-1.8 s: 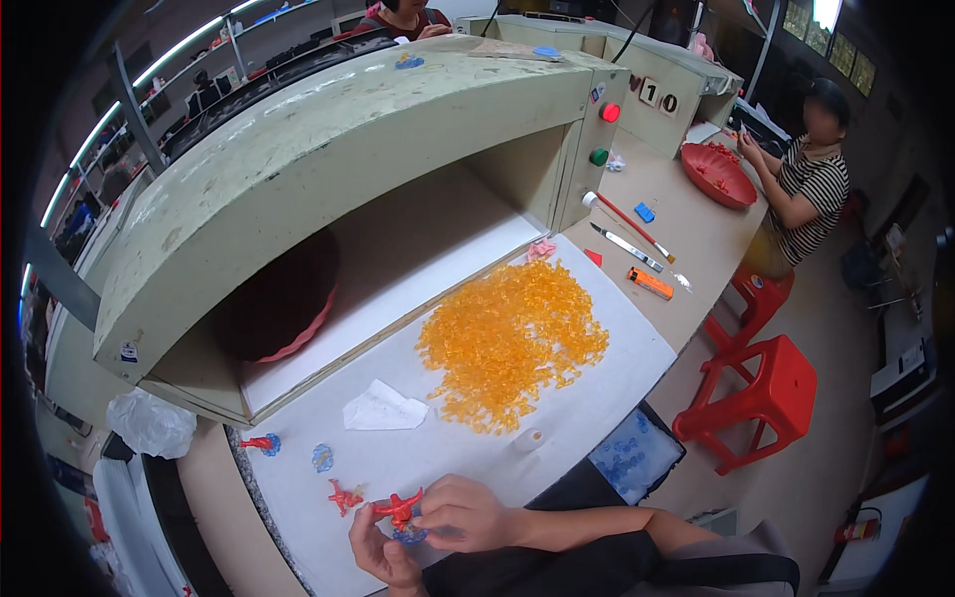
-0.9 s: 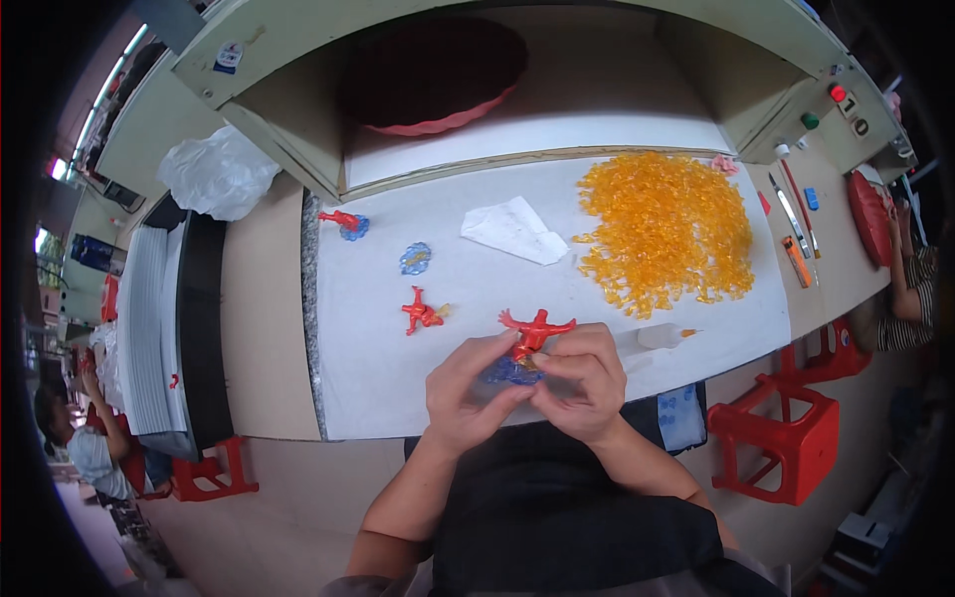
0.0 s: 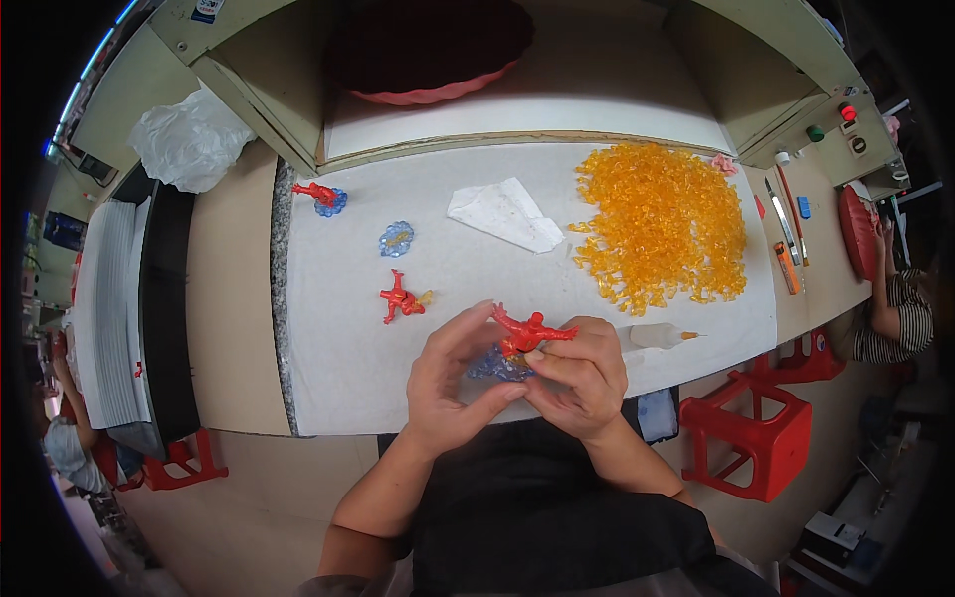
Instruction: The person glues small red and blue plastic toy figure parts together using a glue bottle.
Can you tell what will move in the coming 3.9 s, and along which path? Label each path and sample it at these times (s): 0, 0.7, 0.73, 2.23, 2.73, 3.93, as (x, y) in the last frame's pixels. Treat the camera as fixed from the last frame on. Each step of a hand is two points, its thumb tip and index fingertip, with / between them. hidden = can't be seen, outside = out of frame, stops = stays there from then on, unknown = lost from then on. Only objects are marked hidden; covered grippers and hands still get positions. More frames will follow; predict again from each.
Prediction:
red toy figure on blue base: (519, 343) (511, 338) (511, 337) (467, 316) (487, 326) (537, 301)
left hand: (526, 392)/(474, 298) (513, 379)/(465, 282) (512, 379)/(465, 280) (492, 358)/(416, 269) (494, 362)/(439, 281) (544, 348)/(509, 275)
right hand: (520, 363)/(534, 357) (522, 360)/(539, 346) (523, 360)/(539, 346) (508, 345)/(524, 335) (506, 356)/(527, 337) (540, 334)/(561, 309)

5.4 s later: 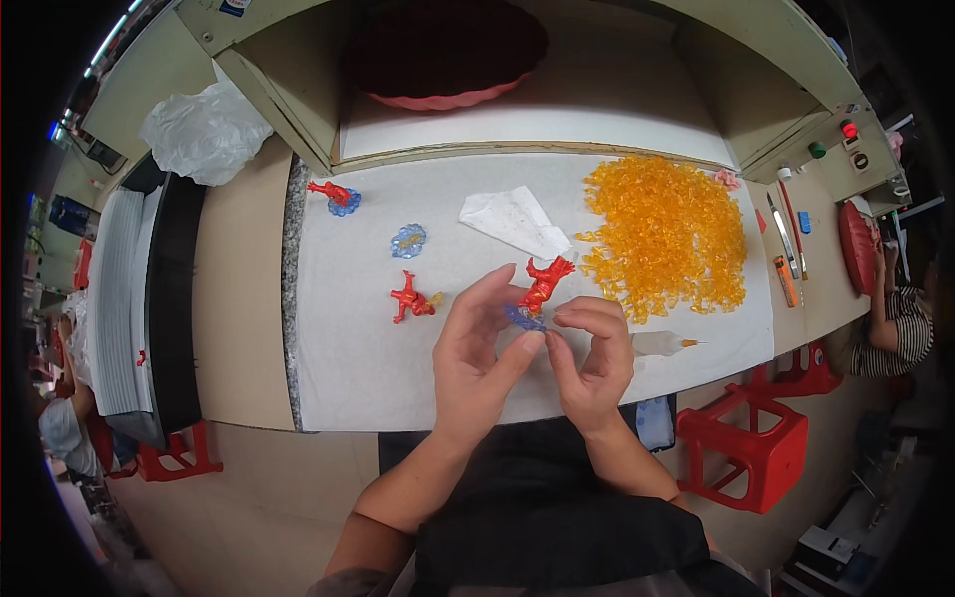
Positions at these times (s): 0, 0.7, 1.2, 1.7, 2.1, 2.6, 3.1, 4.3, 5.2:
red toy figure on blue base: (539, 296) (549, 306) (557, 318) (564, 330) (554, 369) (543, 384) (539, 400) (550, 402) (545, 360)
left hand: (538, 341)/(507, 269) (544, 352)/(511, 280) (545, 358)/(537, 313) (522, 371)/(503, 302) (554, 391)/(570, 329) (532, 411)/(547, 331) (521, 426)/(540, 353) (547, 436)/(559, 360) (536, 378)/(542, 297)
right hand: (545, 334)/(563, 316) (576, 335)/(600, 306) (539, 371)/(570, 345) (570, 372)/(581, 355) (572, 409)/(579, 392) (560, 413)/(589, 391) (548, 430)/(574, 412) (558, 426)/(579, 409) (562, 394)/(577, 388)

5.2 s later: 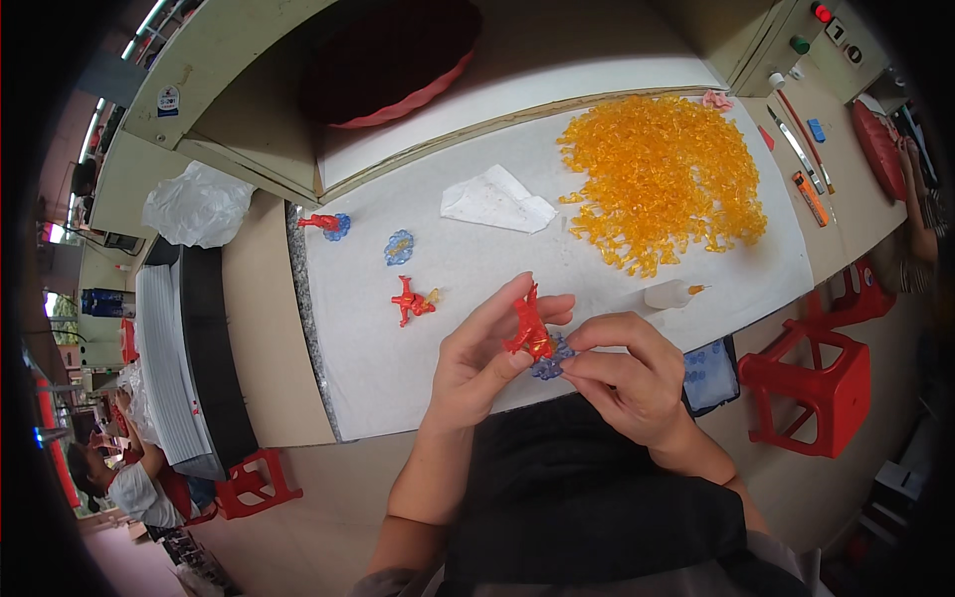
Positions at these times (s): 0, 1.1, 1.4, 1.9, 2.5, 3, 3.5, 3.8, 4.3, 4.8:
red toy figure on blue base: (537, 337) (522, 335) (526, 333) (535, 329) (539, 551) (504, 343) (526, 341) (529, 343) (531, 329) (528, 323)
left hand: (531, 358)/(523, 274) (506, 344)/(521, 281) (510, 358)/(519, 269) (555, 363)/(514, 269) outside (526, 361)/(490, 295) (545, 377)/(520, 298) (547, 375)/(524, 300) (557, 372)/(532, 331) (555, 367)/(545, 336)
right hand: (566, 370)/(574, 361) (563, 352)/(566, 331) (564, 355)/(563, 333) (564, 351)/(557, 326) (571, 349)/(562, 321) (549, 362)/(547, 330) unknown

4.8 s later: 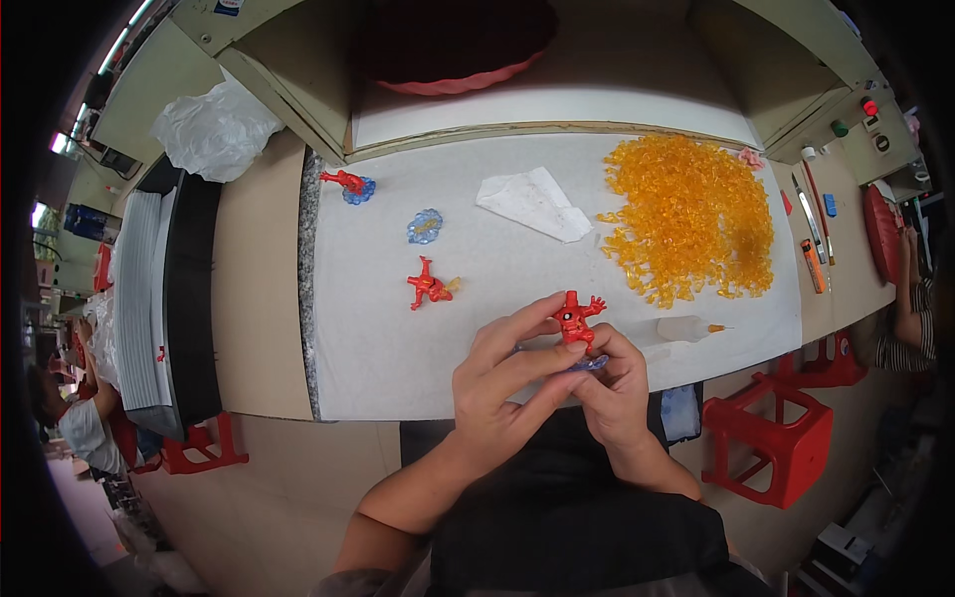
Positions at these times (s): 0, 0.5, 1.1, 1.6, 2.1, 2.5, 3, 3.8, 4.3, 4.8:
red toy figure on blue base: (577, 331) (558, 335) (361, 224) (344, 224) stops
red toy figure with yellow piece: (431, 285) (431, 285) (431, 285) (431, 285) (431, 285) (433, 291) (479, 325) (433, 330) (473, 323) (509, 321)
translucent blue plastic base: (502, 348) (502, 348) (502, 348) (502, 348) (502, 348) (502, 348) (502, 348) (497, 347) (569, 324) (569, 324)
left hand: (572, 378)/(574, 346) (556, 374)/(548, 293) (362, 250)/(361, 190) (358, 273)/(350, 219) (350, 256)/(345, 214) (432, 315)/(435, 275) (481, 346)/(478, 314) (435, 342)/(406, 287) (475, 339)/(451, 278) (512, 332)/(490, 273)
right hand: (566, 380)/(570, 352) (554, 375)/(553, 342) (562, 368)/(571, 335) (562, 364)/(569, 335) (561, 363)/(566, 337) (558, 368)/(561, 349) (549, 367)/(548, 343) (511, 368)/(505, 340) (572, 357)/(583, 317) (656, 412)/(699, 400)

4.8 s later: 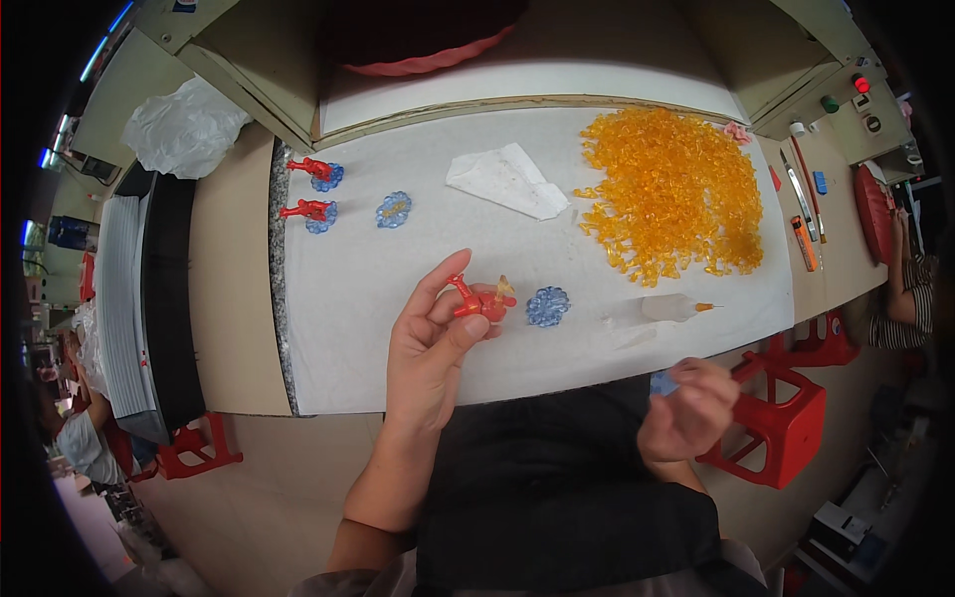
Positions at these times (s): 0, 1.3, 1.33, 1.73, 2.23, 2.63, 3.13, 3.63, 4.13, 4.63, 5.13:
red toy figure with yellow piece: (483, 303) (493, 317) (493, 317) (497, 320) (509, 346) (508, 343) (510, 344) (512, 342) (428, 316) (441, 322) (474, 331)
translucent blue plastic base: (548, 306) (548, 306) (548, 306) (548, 306) (548, 306) (548, 306) (548, 306) (548, 306) (548, 306) (548, 306) (542, 344)
glue bottle with orange nozzle: (668, 307) (683, 341) (677, 341) (648, 345) (683, 389) (638, 411) (630, 410) (630, 408) (617, 276) (602, 272) (602, 272)
left hand: (487, 315)/(463, 255) (484, 323)/(487, 275) (482, 323)/(487, 275) (475, 325)/(488, 278) (499, 359)/(485, 306) (507, 359)/(482, 302) (514, 361)/(485, 304) (511, 358)/(487, 301) (416, 329)/(410, 270) (420, 328)/(416, 283) (463, 339)/(449, 275)
right hand: (643, 396)/(688, 384) (668, 352)/(686, 312) (666, 353)/(678, 311) (647, 361)/(651, 312) (654, 423)/(702, 372) (592, 440)/(657, 404) (589, 439)/(646, 400) (588, 438)/(646, 396) (609, 297)/(646, 259) (611, 318)/(639, 298) (566, 351)/(558, 329)

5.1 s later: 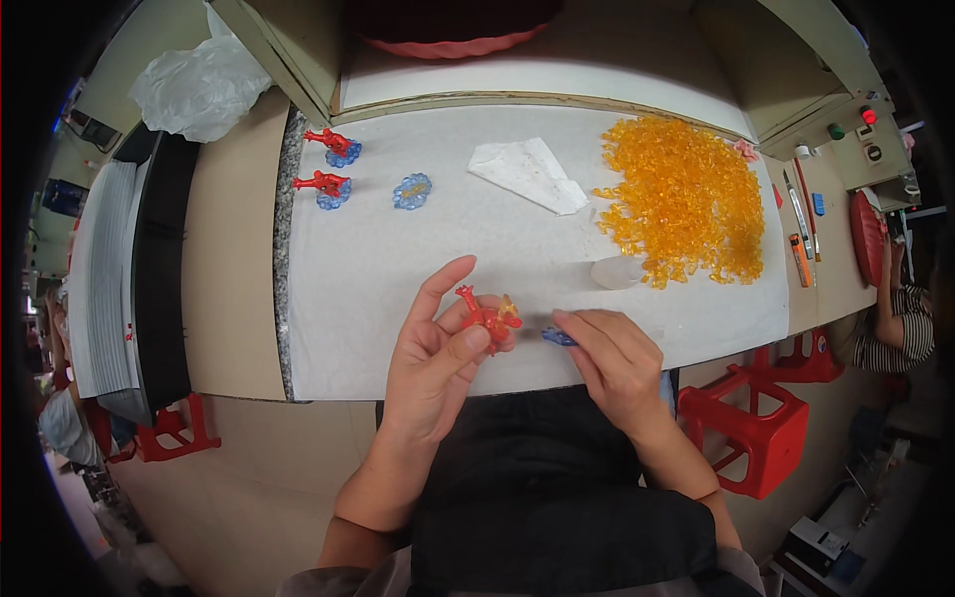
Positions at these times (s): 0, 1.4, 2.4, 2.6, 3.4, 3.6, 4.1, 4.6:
red toy figure with yellow piece: (488, 319) (566, 352) (573, 354) (576, 347) (570, 344) (571, 344) (573, 346) (579, 354)
translucent blue plastic base: (560, 336) (622, 393) (600, 398) (609, 399) (600, 390) (602, 389) (601, 387) (607, 396)
left hand: (479, 326)/(463, 261) (567, 372)/(560, 285) (568, 370)/(568, 285) (564, 355)/(569, 283) (560, 341)/(565, 288) (561, 342)/(565, 288) (569, 347)/(566, 283) (578, 361)/(572, 288)
right hand: (574, 346)/(570, 323) (617, 400)/(633, 397) (607, 417)/(619, 416) (610, 420)/(624, 423) (607, 426)/(604, 425) (607, 424)/(604, 424) (608, 426)/(604, 420) (609, 424)/(612, 420)

